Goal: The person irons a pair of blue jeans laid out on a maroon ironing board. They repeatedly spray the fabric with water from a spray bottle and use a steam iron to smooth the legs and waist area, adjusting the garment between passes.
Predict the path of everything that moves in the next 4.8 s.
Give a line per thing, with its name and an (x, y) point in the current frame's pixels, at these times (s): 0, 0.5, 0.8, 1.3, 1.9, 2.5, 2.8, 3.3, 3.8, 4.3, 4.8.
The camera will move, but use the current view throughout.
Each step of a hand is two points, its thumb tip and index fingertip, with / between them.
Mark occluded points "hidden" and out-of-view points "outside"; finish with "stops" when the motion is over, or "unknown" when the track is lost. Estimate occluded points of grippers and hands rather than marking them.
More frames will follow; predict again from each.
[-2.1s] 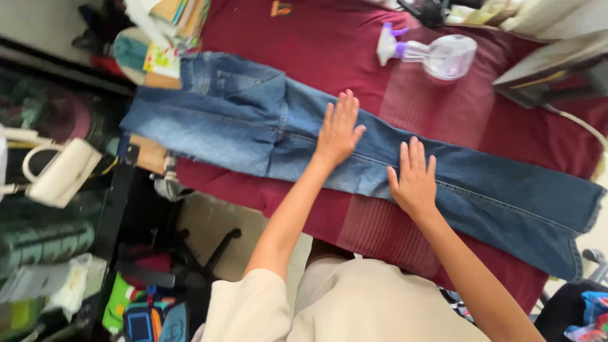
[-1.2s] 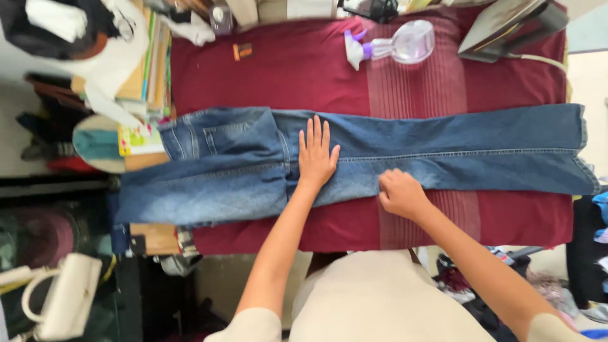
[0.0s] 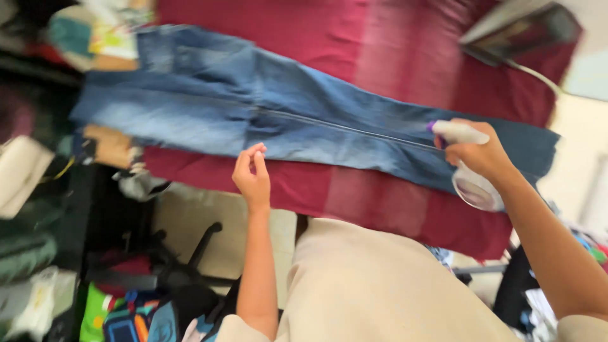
clear spray bottle with purple trigger: (470, 169) (603, 257) (478, 99) (361, 12) stops
gray steam iron: (518, 34) (518, 34) (518, 34) (518, 34) (366, 126) (352, 91) (348, 72) (329, 90) (327, 111) (311, 97) (310, 96)
left hand: (258, 154)/(263, 147) (405, 140)/(411, 137) (387, 136)/(392, 132) (312, 171)/(316, 169) (313, 154)/(317, 168) (312, 151)/(317, 165) (313, 150)/(317, 164) (315, 151)/(320, 166) (315, 153)/(319, 166) (312, 151)/(316, 165) (242, 37)/(229, 43)
right hand: (451, 156)/(438, 139) (607, 209)/(603, 191) (469, 84)/(476, 65) (521, 52)/(569, 21) (358, 125)/(369, 110) (341, 95)/(354, 82) (334, 81)/(348, 68) (309, 90)/(321, 75) (297, 105)/(309, 90) (289, 105)/(301, 92) (281, 88)/(293, 76)

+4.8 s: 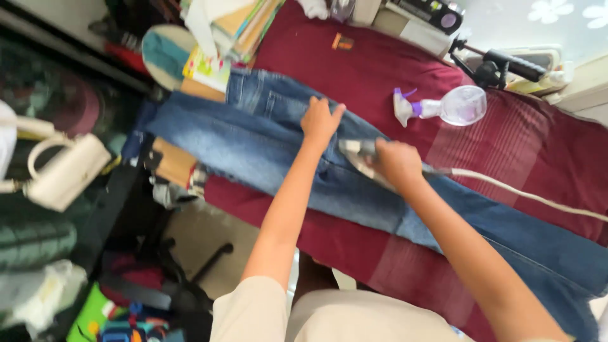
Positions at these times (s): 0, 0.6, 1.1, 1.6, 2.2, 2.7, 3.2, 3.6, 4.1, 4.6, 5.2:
blue jeans: (378, 190) (365, 174) (376, 182) (378, 179) (389, 186) (378, 187) (376, 177) (386, 187) (378, 186) (353, 182) (361, 188)
gray steam iron: (378, 163) (355, 119) (350, 105) (345, 96) (393, 145) (379, 161) (367, 188) (327, 185) (301, 191) (284, 194) (273, 191)
left hand: (343, 104)/(328, 105) (325, 124)/(319, 127) (292, 75)/(286, 71) (291, 74)/(285, 73) (289, 73)/(283, 72) (301, 205)/(310, 163) (293, 166)/(301, 155) (304, 143)/(303, 146) (301, 142)/(303, 146) (225, 153)/(242, 141) (234, 147)/(243, 147)
right hand: (367, 159)/(382, 151) (344, 117)/(361, 110) (336, 102)/(353, 97) (333, 94)/(349, 86) (385, 142)/(406, 139) (367, 165)/(384, 162) (358, 192)/(370, 184) (311, 191)/(322, 182) (296, 194)/(306, 184) (273, 198)/(287, 195) (264, 189)/(281, 188)

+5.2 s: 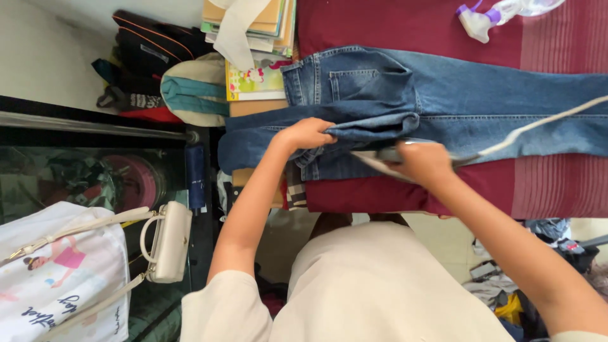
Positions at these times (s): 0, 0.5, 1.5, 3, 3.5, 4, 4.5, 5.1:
blue jeans: (480, 117) (480, 115) (477, 119) (494, 107) stops
gray steam iron: (399, 161) (408, 159) (341, 172) (464, 105) (479, 76) (423, 51) (480, 116) (492, 89)
left hand: (333, 141)/(336, 138) (333, 141)/(335, 139) (332, 142)/(334, 139) (358, 162)/(376, 137) (359, 163)/(382, 133) (360, 163)/(385, 132) (355, 165)/(382, 135) (449, 134)/(434, 109)
right hand: (387, 164)/(404, 155) (390, 162)/(406, 152) (334, 177)/(340, 166) (451, 99)/(476, 95) (462, 80)/(481, 67) (406, 51)/(419, 41) (469, 121)/(486, 111) (479, 92)/(493, 78)

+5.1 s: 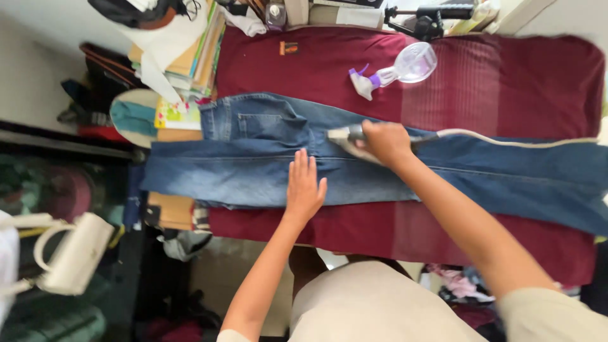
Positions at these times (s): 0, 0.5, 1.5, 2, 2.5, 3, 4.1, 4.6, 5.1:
gray steam iron: (369, 143) (406, 143) (389, 163) (371, 188) (388, 154) (455, 175) (438, 178) (524, 193) (503, 159)
left hand: (327, 179)/(312, 155) (343, 195)/(336, 169) (324, 219)/(315, 206) (291, 219)/(289, 208) (336, 196)/(339, 190) (351, 182)/(356, 183) (360, 184)/(366, 183) (419, 186)/(419, 191) (418, 188)/(419, 193)
right hand: (357, 144)/(369, 133) (395, 141)/(411, 131) (379, 173)/(390, 162) (361, 188)/(368, 175) (380, 159)/(392, 143) (446, 186)/(453, 175) (428, 175)/(443, 168) (517, 194)/(529, 183) (489, 158)/(511, 150)

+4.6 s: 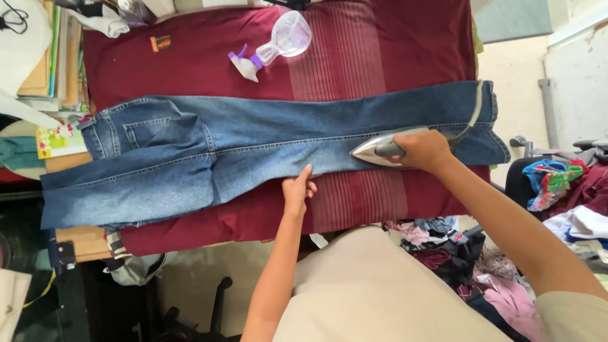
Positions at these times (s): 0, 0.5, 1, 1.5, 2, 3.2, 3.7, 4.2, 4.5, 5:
blue jeans: (277, 144) (277, 144) (277, 144) (277, 144) (277, 142) (231, 176) stops
gray steam iron: (397, 148) (371, 120) (353, 129) (339, 147) (355, 144) (311, 137) (279, 149) (293, 143) (345, 126) (339, 156)
left hand: (309, 165)/(312, 169) (308, 167)/(313, 171) (279, 188)/(282, 198) (263, 175)/(272, 180) (290, 106)/(285, 97) (253, 168)/(245, 133) (258, 162)/(239, 132) (257, 161)/(238, 130) (257, 161)/(238, 129) (392, 91)/(385, 63)
right hand: (391, 150)/(399, 137) (360, 122)/(376, 110) (343, 138)/(355, 127) (330, 155)/(337, 141) (342, 144)/(349, 131) (305, 136)/(321, 135) (272, 148)/(289, 145) (288, 139)/(304, 136) (343, 119)/(359, 120) (332, 149)/(348, 148)

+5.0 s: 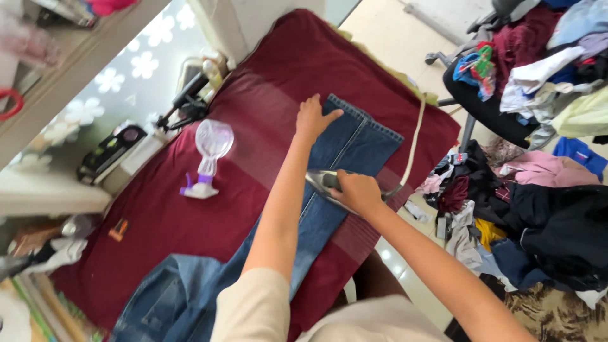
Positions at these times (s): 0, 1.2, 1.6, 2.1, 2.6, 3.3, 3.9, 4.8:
clear spray bottle with purple trigger: (209, 157) (209, 157) (209, 157) (209, 157) (209, 157) (209, 157) (209, 157) (226, 139)
gray steam iron: (340, 189) (327, 170) (334, 144) (330, 118) (309, 180) (353, 106) (354, 64) (305, 79)
left hand: (338, 111)/(318, 96) (284, 180)/(273, 185) (276, 184)/(270, 189) (274, 184)/(268, 190) (273, 207)/(264, 208) (276, 204)/(267, 206) (335, 161)/(302, 153) (297, 259)/(277, 259)
right hand: (330, 188)/(342, 178) (319, 179)/(329, 163) (328, 136)/(341, 126) (327, 116)/(341, 106) (306, 182)/(316, 169) (348, 102)/(361, 92) (344, 79)/(346, 61) (219, 177)/(189, 180)

